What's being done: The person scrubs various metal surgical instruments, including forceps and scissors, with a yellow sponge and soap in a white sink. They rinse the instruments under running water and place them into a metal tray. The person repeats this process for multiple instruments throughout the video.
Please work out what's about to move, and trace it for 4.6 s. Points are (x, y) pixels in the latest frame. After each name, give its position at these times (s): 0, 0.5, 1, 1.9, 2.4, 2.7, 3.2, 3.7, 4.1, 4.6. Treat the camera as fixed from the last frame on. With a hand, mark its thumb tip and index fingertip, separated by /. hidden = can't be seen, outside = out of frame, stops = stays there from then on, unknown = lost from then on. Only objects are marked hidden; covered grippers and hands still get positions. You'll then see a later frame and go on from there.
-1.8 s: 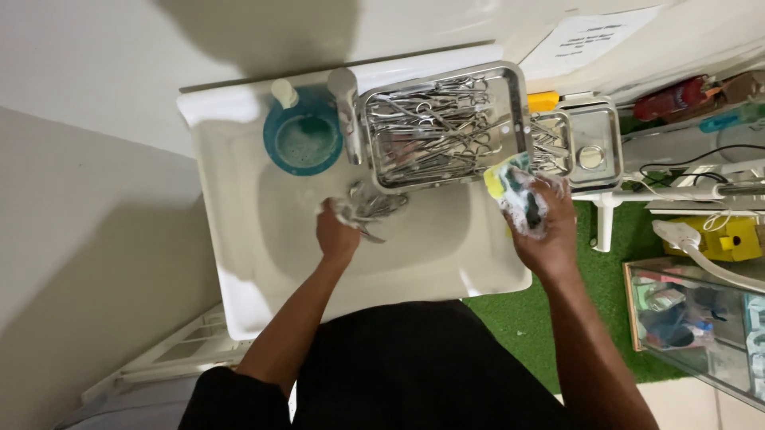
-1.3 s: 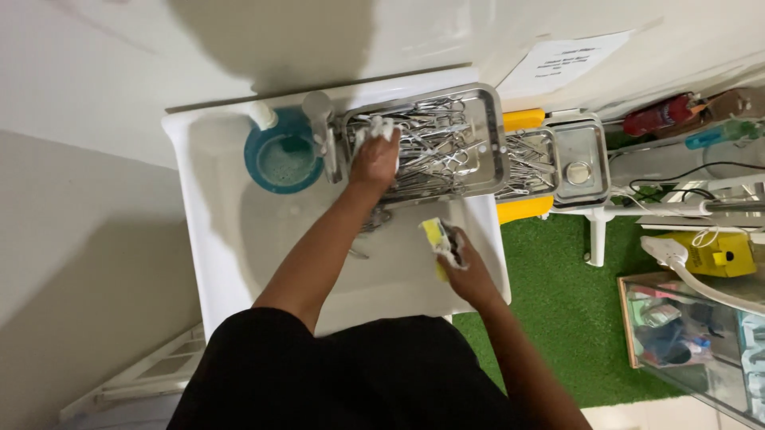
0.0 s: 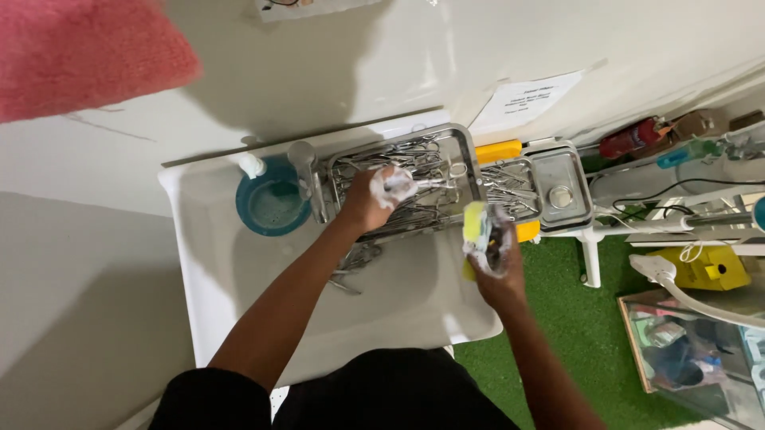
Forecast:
yellow and green sponge: (480, 236) (442, 227) (405, 240) (369, 189) (388, 186) (381, 227) (376, 229) (405, 270) (440, 249) (422, 254)
long steel forceps: (428, 183) (405, 201) (380, 244) (338, 256) (335, 256) (336, 267) (327, 273) (356, 281) (407, 270) (389, 270)
left hand: (392, 196)/(394, 177) (398, 222)/(403, 200) (385, 253)/(398, 229) (328, 279)/(337, 261) (324, 277)/(335, 264) (335, 279)/(347, 269) (319, 285)/(330, 283) (357, 281)/(351, 276) (387, 283)/(380, 272) (395, 266)/(391, 257)
right hand: (469, 256)/(481, 227) (449, 238)/(443, 203) (410, 265)/(408, 219) (382, 233)/(353, 204) (396, 222)/(366, 195) (387, 274)/(362, 250) (373, 250)/(353, 249) (418, 256)/(397, 247) (472, 231)/(447, 220) (428, 269)/(431, 241)

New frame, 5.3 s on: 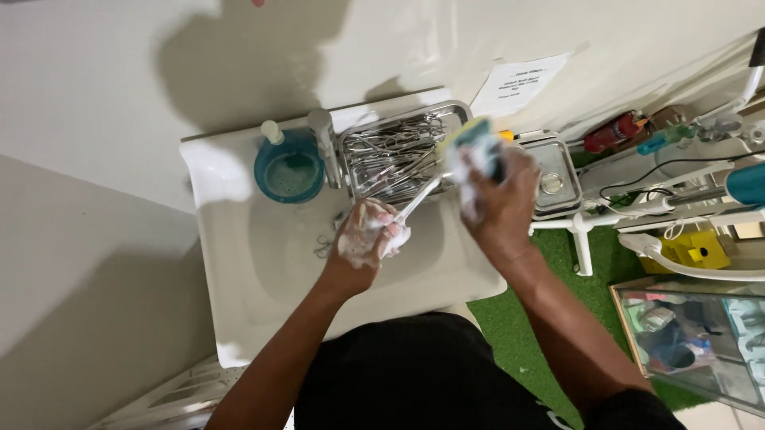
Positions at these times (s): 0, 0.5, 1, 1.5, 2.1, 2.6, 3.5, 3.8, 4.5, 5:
yellow and green sponge: (473, 153) (384, 229) (428, 178) (417, 171) (397, 219) (400, 181) (398, 162) (386, 179) (380, 191) (402, 151)
long steel forceps: (409, 209) (395, 219) (381, 229) (370, 213) (355, 203) (346, 188) (352, 193) (357, 200) (350, 188) (358, 175)
left hand: (391, 229)/(386, 222) (363, 224)/(372, 178) (392, 230)/(404, 215) (370, 229)/(387, 209) (359, 225)/(355, 189) (352, 204)/(357, 180) (360, 210)/(363, 191) (358, 216)/(363, 191) (357, 220)/(363, 183) (349, 220)/(360, 198)
right hand: (460, 202)/(453, 168) (397, 272)/(392, 223) (424, 203)/(434, 172) (414, 207)/(397, 186) (405, 195)/(397, 190) (400, 210)/(402, 173) (398, 204)/(401, 172) (387, 208)/(386, 170) (393, 242)/(374, 207) (404, 201)/(388, 179)

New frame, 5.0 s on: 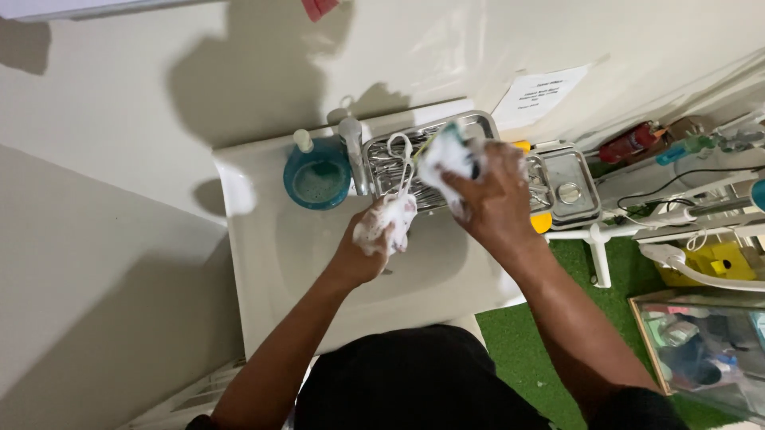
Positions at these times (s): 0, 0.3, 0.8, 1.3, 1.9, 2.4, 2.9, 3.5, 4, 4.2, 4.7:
yellow and green sponge: (447, 156) (447, 150) (411, 198) (431, 184) (469, 175) (387, 252) (379, 170) (366, 249) (357, 230) (364, 224) (421, 245)
long steel forceps: (403, 179) (408, 185) (400, 195) (406, 218) (404, 237) (372, 248) (352, 255) (326, 273) (322, 281) (328, 280) (368, 247)
left hand: (394, 223)/(403, 202) (399, 231)/(402, 209) (396, 239)/(405, 221) (392, 235)/(412, 234) (385, 278)/(396, 262) (393, 264)/(397, 240) (356, 254)/(365, 250) (335, 281)/(339, 275) (328, 284)/(335, 278) (331, 283)/(338, 278) (369, 252)/(371, 244)
right hand: (447, 205)/(433, 184) (437, 202)/(428, 187) (419, 229)/(407, 221) (442, 224)/(426, 193) (465, 212)/(462, 180) (408, 280)/(388, 247) (376, 169)/(369, 163) (361, 246)/(357, 247) (375, 210)/(355, 217) (367, 221)/(375, 220) (424, 240)/(428, 235)

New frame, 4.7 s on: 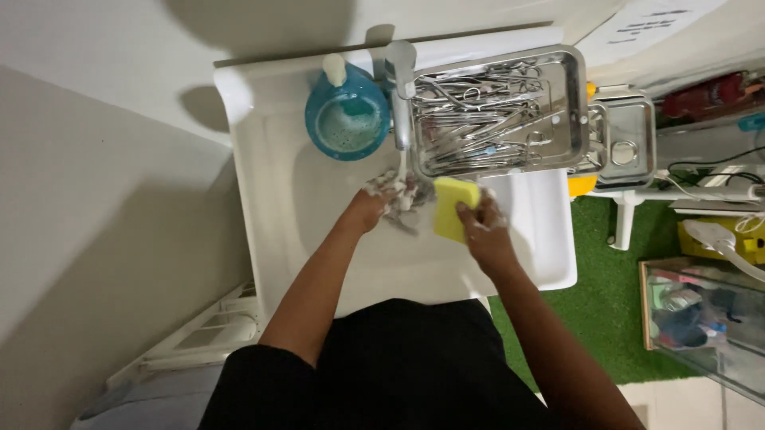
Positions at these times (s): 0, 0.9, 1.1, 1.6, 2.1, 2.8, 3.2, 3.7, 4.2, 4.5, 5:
yellow and green sponge: (455, 209) (502, 208) (500, 206) (509, 211) (515, 211) stops
bunch of steel ring-handled instruments: (409, 205) (409, 205) (405, 204) (401, 201) (401, 204) (398, 204) (392, 206) (403, 196) (402, 197) (405, 198) (404, 191)
left hand: (390, 198)/(393, 188) (381, 202)/(384, 191) (388, 218)/(393, 203) (393, 209)/(395, 201) (410, 181)/(414, 185) (376, 214)/(377, 210) (373, 219)/(373, 212) (382, 179)/(381, 183) (392, 192)/(389, 172) (392, 182)/(393, 174) (388, 189)/(392, 168)
right hand: (460, 205)/(465, 197) (510, 203)/(515, 192) (509, 203)/(515, 190) (519, 209)/(523, 192) (526, 208)/(529, 195) (522, 209)/(526, 194) (525, 207)/(527, 194) (526, 209)/(528, 195) (525, 212)/(526, 198) (524, 213)/(526, 199) (528, 209)/(529, 194)

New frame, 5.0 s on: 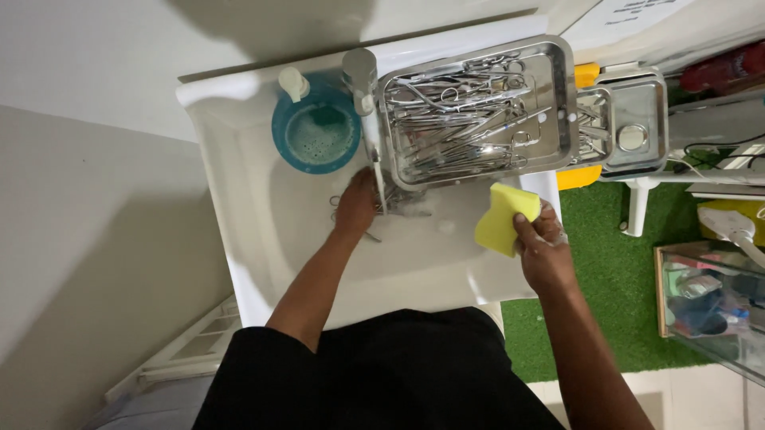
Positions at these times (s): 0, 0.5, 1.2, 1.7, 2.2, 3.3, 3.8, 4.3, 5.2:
yellow and green sponge: (507, 219) (493, 220) (488, 218) (420, 209) (342, 219) (452, 213) (444, 214) (445, 214) (481, 215)
bunch of steel ring-handled instruments: (382, 205) (362, 209) (353, 204) stops
left hand: (376, 194)/(379, 172) (374, 182)/(387, 185) (386, 178)/(400, 179) (398, 185)/(425, 193) (339, 206)/(341, 214) (418, 107)/(427, 80) (384, 112)/(365, 70) (427, 134)/(436, 101) (392, 150)/(409, 164)
right hand: (518, 215)/(521, 198) (504, 215)/(502, 204) (504, 214)/(504, 200) (432, 194)/(428, 187) (374, 175)/(363, 178) (448, 233)/(452, 215) (444, 231)/(446, 217) (443, 231)/(444, 205) (476, 223)/(487, 191)

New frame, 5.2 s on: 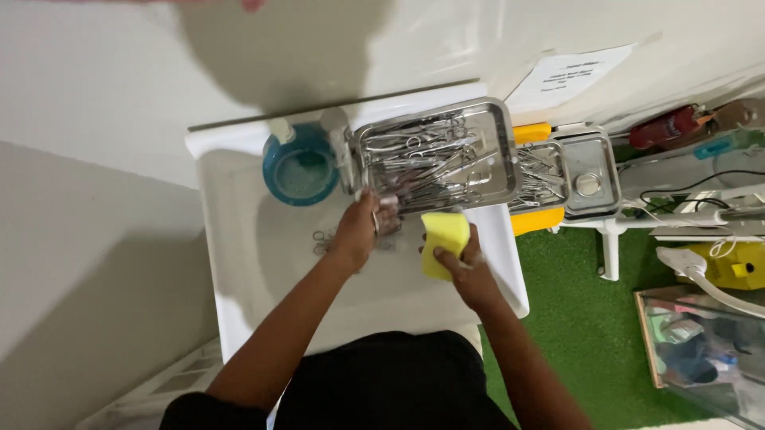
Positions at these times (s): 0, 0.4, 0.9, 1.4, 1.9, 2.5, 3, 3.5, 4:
yellow and green sponge: (443, 244) (421, 242) (419, 236) (374, 289) (415, 263) (396, 261) (383, 292) (405, 245) (459, 225)
curved steel scissors: (382, 215) (381, 251) (363, 242) (363, 242) (353, 227) (350, 227) (352, 220) (399, 200) (392, 206)
left hand: (365, 191)/(382, 203) (368, 245)/(385, 253) (349, 218)/(372, 208) (356, 219)/(384, 207) (358, 232)/(366, 236) (332, 197)/(386, 204) (356, 214)/(380, 185) (406, 246)/(417, 233) (399, 224)/(366, 170)
right hand: (438, 250)/(448, 223) (415, 251)/(416, 230) (415, 238)/(439, 203) (385, 304)/(368, 270) (414, 283)/(402, 255) (393, 290)/(383, 259) (390, 319)/(377, 282) (414, 282)/(407, 255) (449, 240)/(466, 206)

